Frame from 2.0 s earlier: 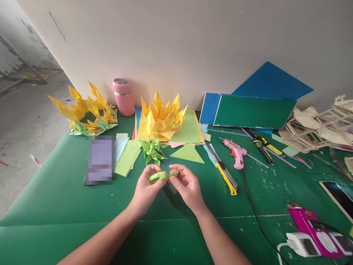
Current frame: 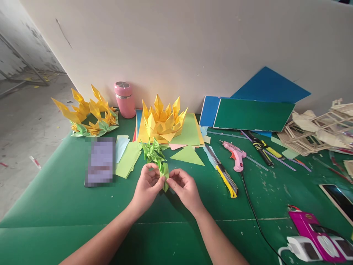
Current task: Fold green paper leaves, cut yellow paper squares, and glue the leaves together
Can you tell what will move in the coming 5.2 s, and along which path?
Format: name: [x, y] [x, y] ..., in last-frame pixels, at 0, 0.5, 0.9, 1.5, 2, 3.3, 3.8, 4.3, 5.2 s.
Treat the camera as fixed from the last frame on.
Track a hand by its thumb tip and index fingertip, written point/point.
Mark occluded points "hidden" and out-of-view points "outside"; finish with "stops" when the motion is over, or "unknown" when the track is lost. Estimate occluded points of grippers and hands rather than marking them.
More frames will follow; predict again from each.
left hand: [169, 176]/[158, 169] [168, 175]/[160, 169] [173, 183]/[168, 176] [173, 181]/[168, 174] [168, 177]/[166, 170] [167, 177]/[167, 171] [171, 178]/[165, 173] stops
right hand: [167, 179]/[169, 181] [165, 180]/[168, 185] [172, 179]/[171, 173] [172, 177]/[176, 177] [172, 177]/[172, 180] [171, 176]/[177, 176] [171, 176]/[177, 176] [170, 177]/[176, 176] [169, 180]/[175, 173]

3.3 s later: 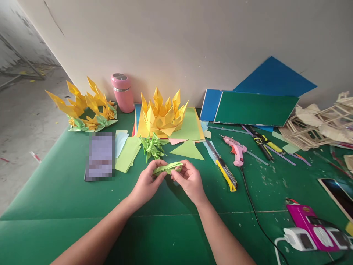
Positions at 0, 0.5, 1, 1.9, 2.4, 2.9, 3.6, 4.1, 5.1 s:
right hand: [170, 171]/[177, 170] [170, 171]/[176, 170] [169, 171]/[176, 170] [168, 175]/[175, 167] [170, 170]/[170, 174] [171, 170]/[169, 171] [169, 171]/[169, 169] [174, 169]/[171, 171] [175, 171]/[171, 174]

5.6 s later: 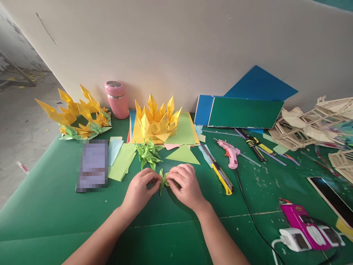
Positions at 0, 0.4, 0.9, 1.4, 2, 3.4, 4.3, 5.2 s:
light green paper square: [183, 155] [183, 155] [183, 155] [183, 155] [183, 155] [169, 164] [165, 180] [169, 188]
left hand: [159, 180]/[163, 183] [159, 181]/[162, 187] [164, 188]/[162, 185] [161, 183]/[164, 187] [160, 182]/[164, 187] [160, 176]/[164, 167] [162, 175]/[164, 169] [174, 191]/[171, 181]
right hand: [169, 177]/[167, 181] [169, 178]/[167, 182] [170, 178]/[167, 183] [168, 182]/[167, 185] [169, 178]/[166, 183] [182, 173]/[177, 174] [178, 182]/[165, 180] [174, 192]/[170, 192]

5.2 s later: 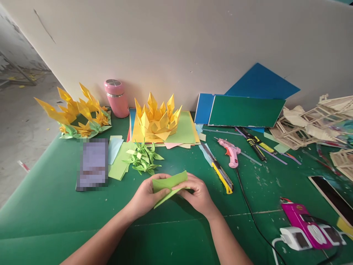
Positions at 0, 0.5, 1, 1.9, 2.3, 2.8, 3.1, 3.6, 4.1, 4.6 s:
light green paper square: [169, 187] [173, 183] [178, 182] [177, 184] [177, 185] [174, 187] [172, 190] [171, 192] stops
left hand: [174, 190]/[171, 180] [169, 186]/[167, 185] [173, 186]/[167, 187] [173, 185]/[168, 189] [172, 185]/[168, 189] [168, 184]/[171, 190] [167, 184]/[170, 188] stops
right hand: [174, 191]/[170, 191] [177, 184]/[178, 187] [174, 185]/[171, 182] [172, 185]/[169, 184] [171, 186]/[168, 186] [165, 193]/[165, 189] [177, 180]/[177, 186] [177, 179]/[176, 183] [179, 178]/[177, 178] [179, 177]/[178, 180]

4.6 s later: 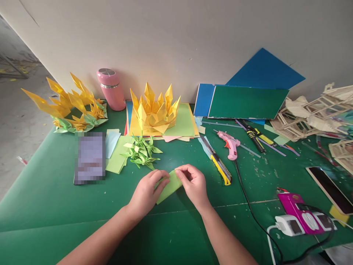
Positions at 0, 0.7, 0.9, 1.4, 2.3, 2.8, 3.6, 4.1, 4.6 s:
light green paper square: [169, 186] [169, 187] [169, 187] [169, 187] [169, 185] [173, 184] [171, 182] [168, 182] [172, 176]
left hand: [166, 178]/[169, 179] [167, 179]/[169, 185] [167, 179]/[169, 184] [166, 181]/[171, 186] [169, 186]/[171, 187] [165, 183]/[172, 184] [165, 178]/[169, 174] [164, 174]/[165, 178] [165, 177]/[168, 180]
right hand: [177, 169]/[176, 173] [175, 169]/[171, 172] [175, 168]/[171, 172] [174, 168]/[170, 168] [176, 179]/[181, 186] [168, 199]/[173, 208] [175, 179]/[173, 163] [181, 175]/[174, 172] [180, 181]/[175, 184]

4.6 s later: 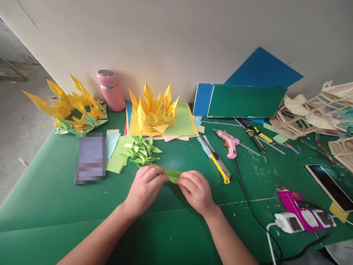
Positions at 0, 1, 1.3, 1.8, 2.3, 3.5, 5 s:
light green paper square: [172, 175] [172, 183] [172, 181] [171, 179] stops
left hand: [165, 177]/[168, 179] [168, 193]/[168, 197] [167, 193]/[168, 197] [164, 184]/[165, 186] [163, 182]/[165, 186] [164, 182]/[166, 186] [160, 205]/[175, 190]
right hand: [179, 180]/[174, 183] [177, 194]/[172, 196] [178, 190]/[175, 196] [178, 183]/[176, 187] [179, 180]/[178, 186] stops

